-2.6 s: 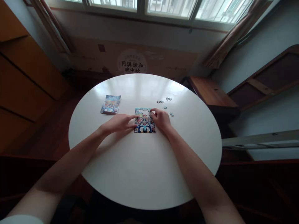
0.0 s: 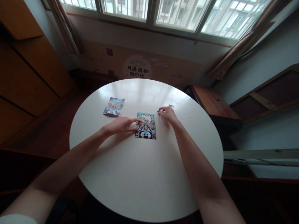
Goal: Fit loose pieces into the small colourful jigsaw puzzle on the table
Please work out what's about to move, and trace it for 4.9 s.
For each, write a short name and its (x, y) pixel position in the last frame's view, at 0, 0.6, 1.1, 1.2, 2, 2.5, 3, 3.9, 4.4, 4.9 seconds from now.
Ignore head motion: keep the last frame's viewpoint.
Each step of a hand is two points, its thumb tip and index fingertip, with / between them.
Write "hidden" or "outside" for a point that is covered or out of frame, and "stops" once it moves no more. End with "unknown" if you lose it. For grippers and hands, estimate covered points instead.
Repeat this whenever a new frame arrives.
small jigsaw piece: (159, 111) (156, 112) (151, 118) stops
right hand: (159, 112)/(159, 110) (154, 111)/(154, 110) (150, 118)/(150, 118) (150, 119)/(150, 118) (152, 118)/(149, 117) (157, 119)/(152, 120) stops

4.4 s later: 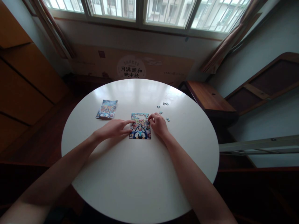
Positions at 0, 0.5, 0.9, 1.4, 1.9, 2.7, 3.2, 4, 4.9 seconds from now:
small jigsaw piece: (167, 104) (167, 104) (167, 104) (167, 104) (167, 104) (172, 110) (173, 109) (148, 111) (145, 112)
left hand: (132, 131)/(135, 121) (132, 131)/(135, 122) (132, 130)/(135, 121) (132, 131)/(135, 122) (132, 130)/(135, 122) (134, 128)/(135, 121) (135, 123)/(133, 118) (136, 125)/(135, 119) (132, 123)/(134, 120)
right hand: (151, 119)/(148, 121) (151, 119)/(148, 121) (151, 119)/(148, 121) (151, 119)/(148, 121) (168, 107)/(165, 101) (172, 111)/(171, 110) (172, 109)/(172, 109) (148, 109)/(148, 109) (146, 113)/(145, 112)

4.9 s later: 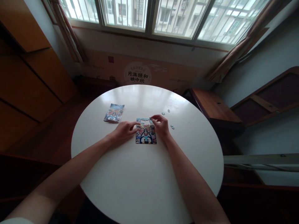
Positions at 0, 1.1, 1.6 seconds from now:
small jigsaw piece: (151, 118) (146, 122) (146, 124)
right hand: (151, 119)/(151, 118) (146, 123)/(144, 122) (149, 124)/(145, 125)

